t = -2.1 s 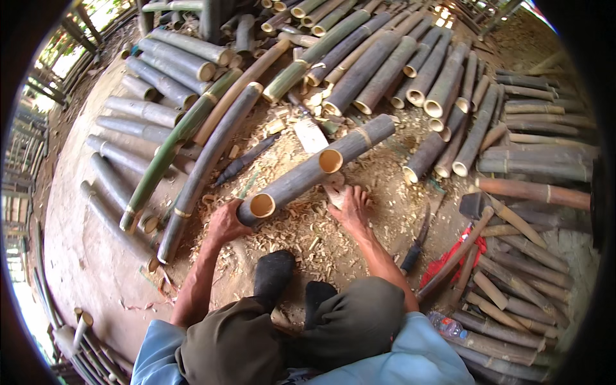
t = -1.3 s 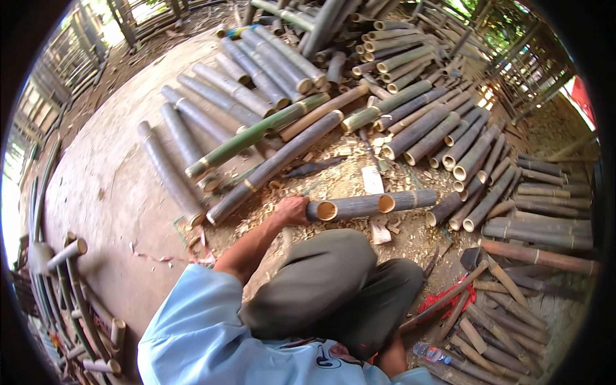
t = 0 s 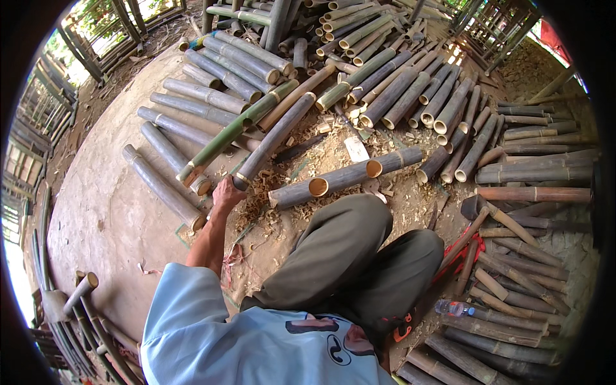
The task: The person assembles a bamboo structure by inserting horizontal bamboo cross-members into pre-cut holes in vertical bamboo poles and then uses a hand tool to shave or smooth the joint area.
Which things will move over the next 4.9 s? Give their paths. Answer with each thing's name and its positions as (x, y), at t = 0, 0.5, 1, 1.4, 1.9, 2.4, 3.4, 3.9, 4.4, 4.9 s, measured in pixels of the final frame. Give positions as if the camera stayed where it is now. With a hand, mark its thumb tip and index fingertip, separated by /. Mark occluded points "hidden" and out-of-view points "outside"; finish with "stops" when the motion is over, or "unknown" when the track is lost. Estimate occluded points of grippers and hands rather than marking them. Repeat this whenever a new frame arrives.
long dark bamboo pole: (267, 147) (285, 176) (356, 208) (344, 212) (364, 189) (363, 189) (359, 194) stops
long green bamboo pole: (236, 127) (236, 127) (236, 127) (242, 124) (247, 120) (311, 128) (330, 145) (339, 152) (335, 155) (333, 156)
short tan bamboo cross-member: (248, 143) (258, 152) (373, 165) (362, 193) (343, 193) (339, 175) (341, 183) stops
worn wooden club mallet: hidden hidden hidden hidden hidden hidden hidden hidden (422, 273) (441, 121)
left hand: (243, 195)/(233, 184) (251, 223)/(245, 207) (315, 216)/(318, 204) (222, 160)/(205, 133) (221, 178)/(212, 165) (275, 184)/(273, 179) (270, 184)/(269, 163) (279, 182)/(282, 159) (290, 187)/(289, 161) (297, 190)/(289, 162)
right hand: (402, 287)/(405, 287) (440, 272)/(442, 265) (357, 180)/(380, 160) (347, 207)/(363, 187) (333, 202)/(347, 186) (330, 187)/(344, 175) (399, 308)/(411, 302) (393, 315)/(398, 312) (423, 286)/(412, 280) (398, 133)/(430, 93)

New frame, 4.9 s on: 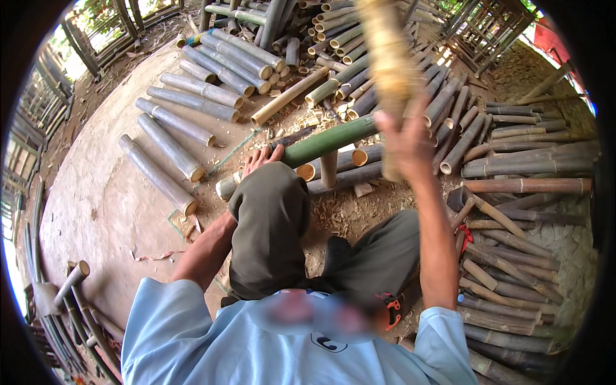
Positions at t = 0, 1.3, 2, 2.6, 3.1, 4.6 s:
long dark bamboo pole: (346, 178) (346, 178) (344, 180) (364, 165) (373, 93) (289, 83)
long green bamboo pole: (322, 143) (320, 152) (331, 134) (379, 125) (478, 98) (406, 61)
short tan bamboo cross-member: (328, 168) (328, 168) (324, 166) (367, 151) (431, 91) (342, 94)
worn wooden club mallet: (393, 72) (344, 132) (403, 214) (421, 248) (421, 248) hidden
left hand: (288, 173)/(281, 147) (287, 173)/(281, 157) (325, 154)/(313, 135) (374, 140)/(379, 117) outside (306, 86)/(307, 72)
right hand: (381, 116)/(410, 81) (341, 144)/(348, 112) (381, 217)/(394, 228) (417, 156)/(436, 127) (450, 145)/(464, 143) (370, 126)/(376, 111)

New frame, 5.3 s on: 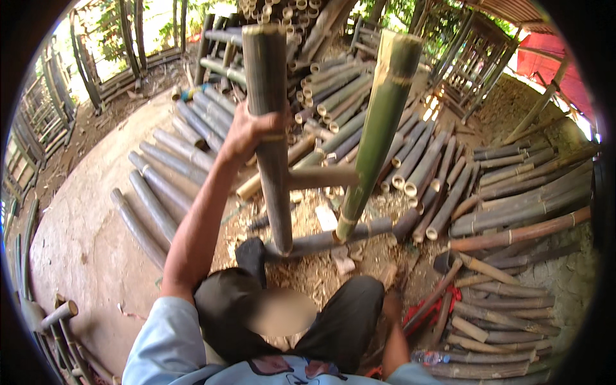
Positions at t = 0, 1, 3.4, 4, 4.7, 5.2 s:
long dark bamboo pole: (271, 149) (267, 177) (278, 182) (275, 175) (297, 146) (357, 154)
long green bamboo pole: (377, 140) (377, 140) (377, 140) (377, 140) (413, 138) (388, 112)
short tan bamboo cross-member: (322, 176) (322, 176) (322, 176) (322, 176) (353, 164) (384, 137)
worn wooden club mallet: (390, 284) (375, 250) (542, 124) hidden hidden hidden
left hand: (285, 119)/(285, 107) (288, 109)/(286, 100) (297, 130)/(295, 121) (300, 136)/(291, 125) (328, 79)/(310, 75) (341, 206)/(401, 203)
right hand: (378, 296)/(391, 290) (374, 269)/(387, 253) (516, 148)/(527, 128) (352, 338)/(364, 337) (375, 267)/(399, 247) (352, 249)/(366, 213)

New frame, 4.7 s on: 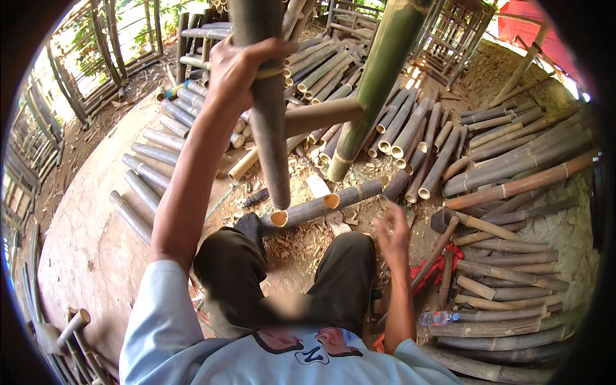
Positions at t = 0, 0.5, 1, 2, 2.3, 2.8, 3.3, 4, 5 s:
long dark bamboo pole: (267, 101) (328, 110) (362, 190) (250, 135) (239, 150) (244, 153) (246, 154) (254, 145) (263, 151)
long green bamboo pole: (375, 87) (351, 69) (287, 152) (369, 105) (334, 120) (334, 125) (340, 130) (357, 124) (357, 124)
short tan bamboo cross-member: (322, 115) (351, 91) (336, 111) (309, 148) (289, 155) (287, 151) (291, 155) (304, 154) (304, 154)
worn wooden club mallet: hidden hidden (367, 248) (367, 248) (367, 248) (367, 248) (367, 248) (369, 252) (523, 149)
left hand: (290, 47)/(276, 47) (321, 161)/(374, 146) (343, 193)/(357, 167) (260, 135)/(264, 117) (246, 152)/(249, 136) (246, 146)/(250, 129) (251, 151)/(254, 133) (262, 134)/(262, 127) (283, 72)/(271, 50)
right hand: (367, 224)/(388, 203) (338, 200)/(348, 167) (392, 220)/(390, 183) (342, 169)/(349, 152) (325, 177)/(330, 161) (325, 177)/(329, 162) (329, 183)/(332, 164) (368, 255)/(378, 250) (507, 180)/(508, 156)

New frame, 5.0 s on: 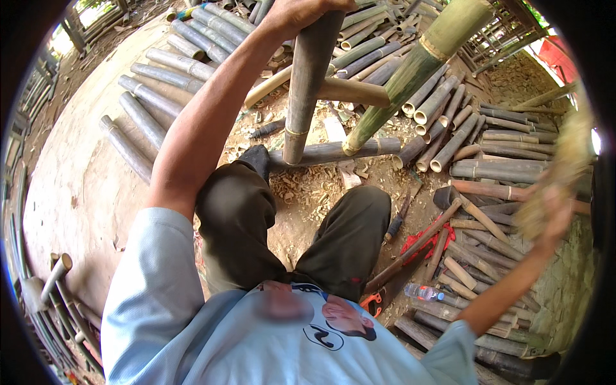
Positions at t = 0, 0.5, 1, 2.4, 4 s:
long dark bamboo pole: (305, 77) (315, 74) (304, 69) (321, 72) (305, 54)
worn wooden club mallet: (558, 173) (554, 73) (358, 212) (494, 42) hidden
left hand: outside (367, 12)/outside (352, 1)/outside outside outside

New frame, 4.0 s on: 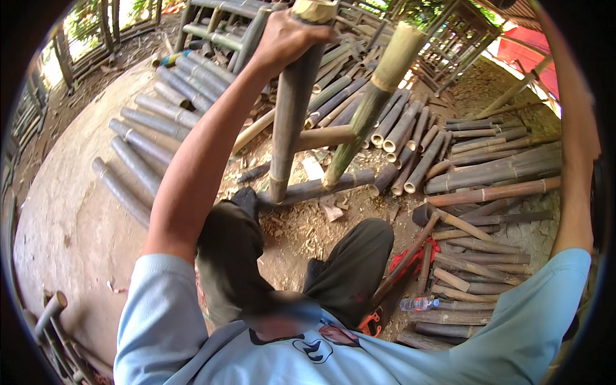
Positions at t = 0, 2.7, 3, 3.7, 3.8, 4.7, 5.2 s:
long dark bamboo pole: (293, 106) (293, 116) (297, 116) (301, 119) (292, 119) (302, 91) (302, 91)
worn wooden club mallet: hidden (410, 24) (434, 44) (473, 85) (469, 93) (343, 257) (343, 257)
left hand: (336, 33)/(329, 23) (336, 39)/(329, 25) (332, 41)/(326, 34) (324, 45)/(321, 39) (313, 45)/(309, 42) (434, 177)/(461, 203) (360, 137)/(337, 106)

